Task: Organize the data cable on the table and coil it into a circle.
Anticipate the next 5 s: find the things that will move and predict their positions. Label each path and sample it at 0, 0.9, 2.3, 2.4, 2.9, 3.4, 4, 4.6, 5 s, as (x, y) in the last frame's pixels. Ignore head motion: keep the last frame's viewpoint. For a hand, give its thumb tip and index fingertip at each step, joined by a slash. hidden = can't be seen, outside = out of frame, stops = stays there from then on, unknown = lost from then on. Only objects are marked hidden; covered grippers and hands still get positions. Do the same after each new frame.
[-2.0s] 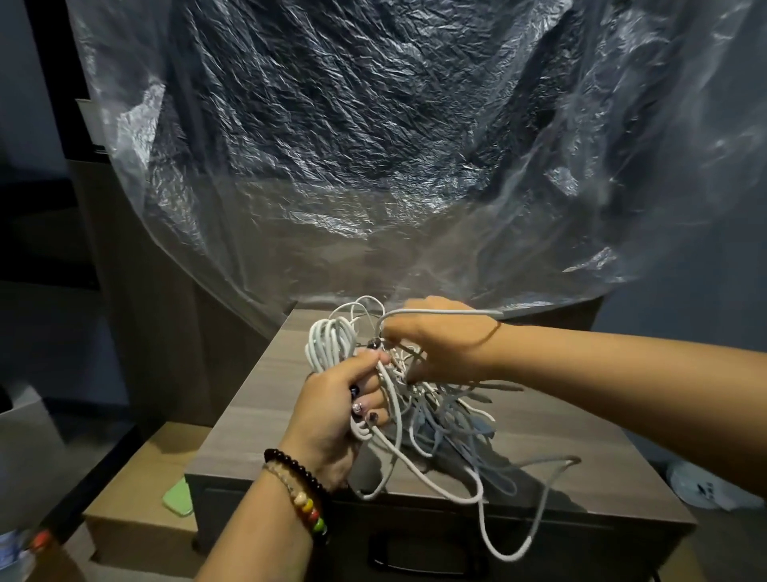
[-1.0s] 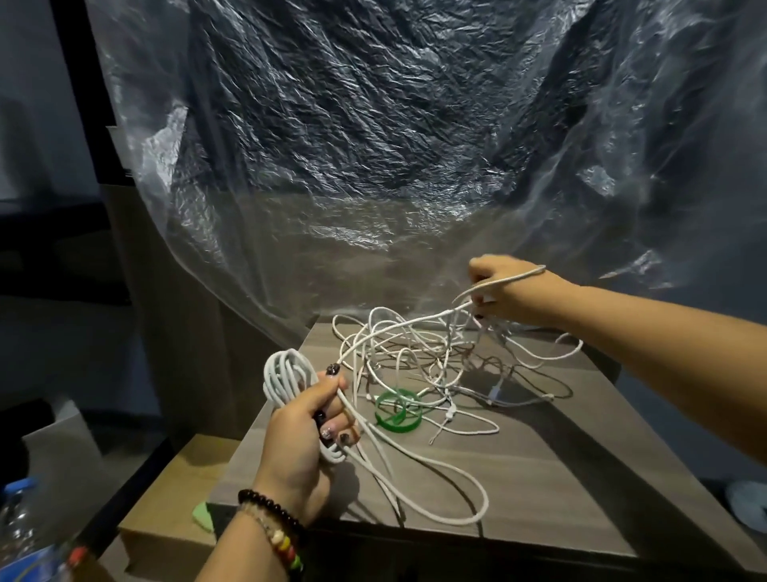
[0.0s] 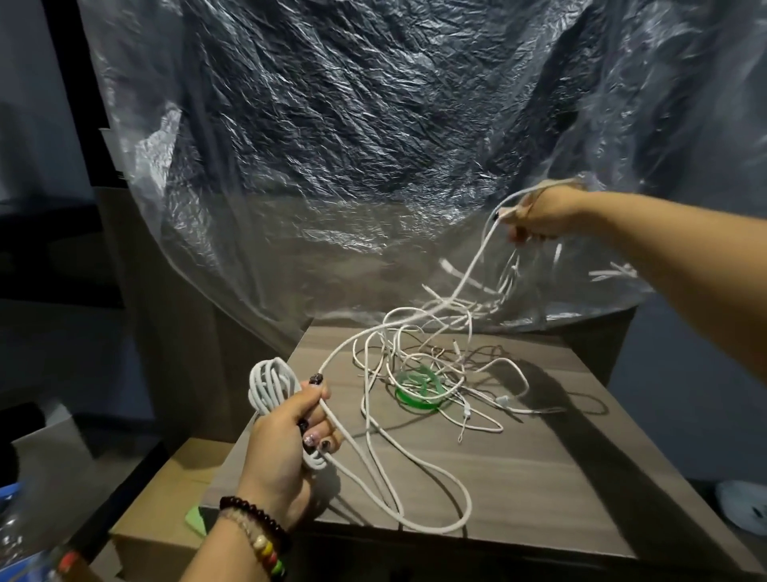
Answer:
thick white data cable: (288, 396) (331, 383) (365, 387) (350, 385) (328, 378) (309, 382) (318, 393) (316, 385) (292, 383)
tangle of thin white cables: (437, 354) (455, 375) (445, 383) (441, 378) (429, 366) (435, 375) (430, 381) (421, 393) (426, 400)
green plastic ring strap: (421, 389) (425, 398) (416, 398) (410, 399) (401, 393) (411, 389) (404, 383) (405, 392) (405, 392)
left hand: (320, 387)/(326, 398) (358, 384)/(370, 369) (401, 396)/(403, 417) (388, 390)/(390, 411) (363, 380)/(366, 397) (344, 385)/(348, 400) (355, 393)/(358, 412) (359, 385)/(359, 400) (341, 378)/(326, 375)
right hand: (495, 217)/(513, 242) (496, 367)/(486, 372) (507, 351)/(516, 348) (499, 346)/(518, 341) (474, 301)/(496, 309) (524, 324)/(531, 322) (522, 293)/(535, 322) (459, 410)/(423, 379) (451, 399)/(464, 426)

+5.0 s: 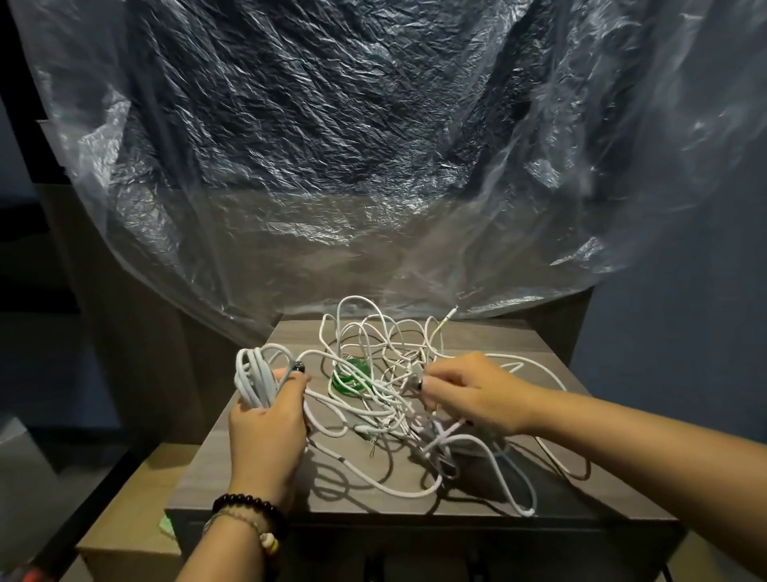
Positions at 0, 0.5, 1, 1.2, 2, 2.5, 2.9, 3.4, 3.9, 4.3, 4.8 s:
thick white data cable: (256, 378) (250, 375) (341, 381) (368, 391) (398, 399) (373, 385) (360, 375) (378, 406) (320, 387) (276, 341) (388, 325)
tangle of thin white cables: (393, 386) (396, 384) (414, 397) (429, 405) (416, 365) (421, 371) (423, 375) (410, 368) (404, 383) (414, 390) (473, 424)
left hand: (306, 370)/(293, 369) (299, 366)/(297, 371) (379, 391)/(384, 374) (404, 415)/(403, 405) (403, 418)/(417, 403) (408, 402)/(419, 383) (404, 383)/(403, 373) (380, 407)/(383, 384) (358, 382)/(359, 345) (329, 348)/(350, 326) (425, 349)/(430, 356)
right hand: (416, 384)/(430, 409) (430, 431)/(435, 431) (412, 358)/(417, 357) (416, 374)/(413, 373) (450, 294)/(457, 309) (413, 300)/(420, 302) (420, 259)/(426, 264) (471, 195)/(467, 202) (467, 224)/(453, 207) (419, 234)/(426, 215) (453, 258)/(461, 248)

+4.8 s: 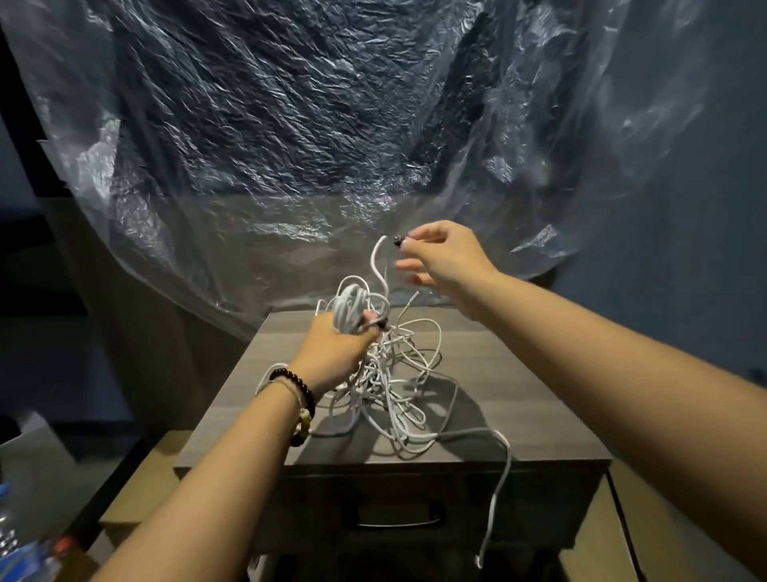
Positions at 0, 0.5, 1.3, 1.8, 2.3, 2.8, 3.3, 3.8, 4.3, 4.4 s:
thick white data cable: (350, 310) (315, 255) (279, 245) (277, 208) (267, 268) (349, 296) (312, 309) (305, 262) (263, 220) (253, 209)
tangle of thin white cables: (389, 378) (389, 378) (358, 360) (345, 356) (357, 353) (391, 350) (374, 352) (374, 352) (358, 349) (360, 347)
green plastic ring strap: (312, 336) (312, 336) (312, 336) (312, 336) (303, 345) (298, 323) (295, 308) (292, 323) (290, 339) (291, 343)
left hand: (382, 328)/(386, 334) (350, 274)/(364, 277) (322, 254)/(337, 260) (321, 225)/(336, 227) (301, 281)/(306, 274) (352, 321)/(350, 330) (323, 329)/(325, 340) (337, 276)/(333, 286) (314, 231)/(320, 236) (316, 210)/(300, 221)
right hand: (403, 251)/(409, 242) (403, 436)/(407, 427) (365, 340)/(354, 336) (360, 336)/(357, 328) (358, 282)/(361, 296) (389, 198)/(393, 213) (405, 115)/(400, 119) (371, 169)/(372, 181) (398, 297)/(392, 298) (415, 298)/(409, 295)

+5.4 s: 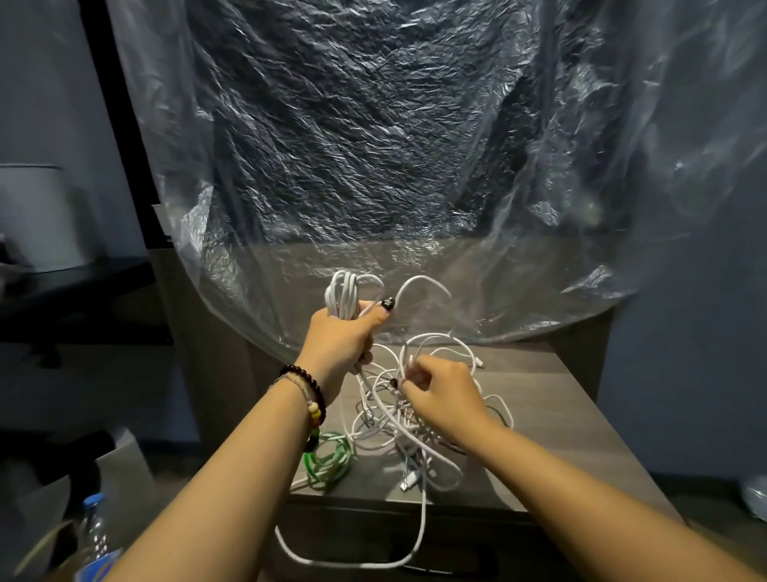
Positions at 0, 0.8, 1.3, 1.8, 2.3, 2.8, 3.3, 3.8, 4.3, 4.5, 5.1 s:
thick white data cable: (344, 296) (429, 382) (362, 329) (333, 339) (374, 309) (347, 308) (320, 478) (283, 493) (353, 520) (366, 553) outside
tangle of thin white cables: (401, 414) (450, 422) (428, 401) stops
left hand: (389, 307)/(384, 315) (427, 401)/(424, 406) (373, 339)/(374, 348) (353, 350)/(341, 359) (410, 333)/(403, 340) (385, 309)/(393, 320) (332, 434)/(346, 450) (303, 450)/(315, 455) (386, 507)/(415, 523) (401, 535)/(418, 549) (391, 574)/outside
right hand: (400, 381)/(404, 384) (454, 358)/(458, 362) (497, 329)/(492, 334) (584, 295)/(563, 285) (537, 349)/(528, 351) (429, 442)/(415, 413) (417, 564)/(408, 580) (446, 527)/(447, 543) (433, 517)/(424, 515) (425, 508)/(417, 509) (406, 539)/(401, 548)

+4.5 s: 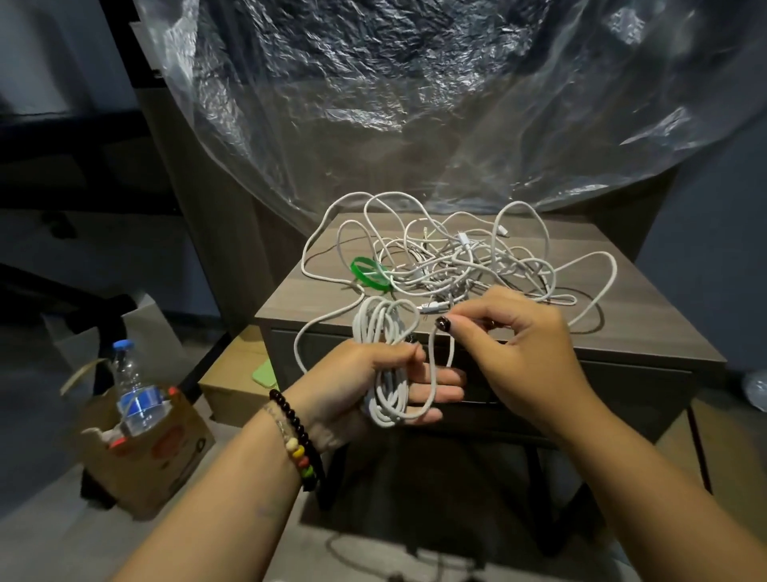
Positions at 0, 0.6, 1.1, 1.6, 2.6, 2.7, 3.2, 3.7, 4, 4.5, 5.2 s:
thick white data cable: (383, 358) (371, 388) (304, 324) (325, 276) (369, 268) (367, 269) (337, 312) (392, 335) (372, 347) (339, 339) (304, 325)
tangle of thin white cables: (449, 262) (449, 262) (441, 252) (427, 190) (437, 237) stops
green plastic ring strap: (372, 274) (372, 274) (372, 274) (347, 203) (362, 236) stops
left hand: (420, 347)/(439, 357) (410, 374)/(410, 395) (343, 312)/(353, 320) (357, 270)/(368, 274) (403, 277)/(412, 278) (403, 278)/(416, 281) (380, 300)/(389, 306) (425, 296)/(450, 335) (412, 325)/(424, 344) (363, 311)/(390, 330) (316, 285)/(330, 300)
right hand: (450, 318)/(441, 319) (425, 351)/(421, 357) (458, 284)/(454, 286) (427, 90)/(427, 97) (455, 219)/(415, 209) (440, 261)/(407, 262) (486, 345)/(469, 355) (461, 364)/(434, 317) (437, 407)/(411, 362) (397, 402)/(376, 381) (475, 406)/(473, 435)

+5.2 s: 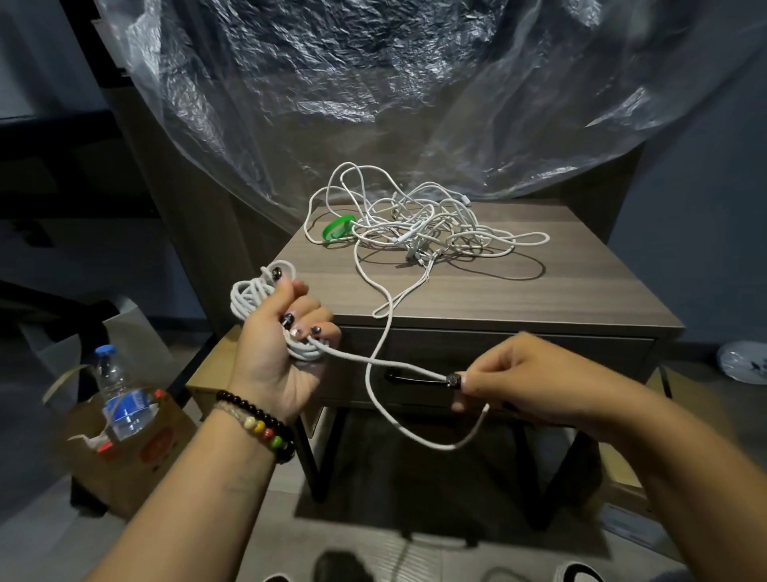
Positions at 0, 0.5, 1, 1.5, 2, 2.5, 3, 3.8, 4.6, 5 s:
thick white data cable: (276, 312) (351, 349) (378, 374) (353, 339) (340, 338) (348, 327) (312, 316) (272, 319) (277, 330) (341, 368)
left hand: (289, 274)/(302, 287) (383, 322)/(414, 330) (426, 365)/(440, 384) (394, 339)/(396, 351) (380, 317)/(387, 342) (401, 321)/(393, 331) (330, 288)/(355, 303) (284, 277)/(299, 300) (303, 295)/(308, 323) (374, 337)/(377, 368)
right hand: (447, 381)/(445, 409) (436, 342)/(435, 352) (432, 351)/(430, 354) (458, 327)/(451, 342) (438, 327)/(421, 325) (406, 398)/(401, 380) (357, 407)/(336, 367) (404, 391)/(407, 415) (434, 396)/(431, 410) (451, 411)/(446, 407)

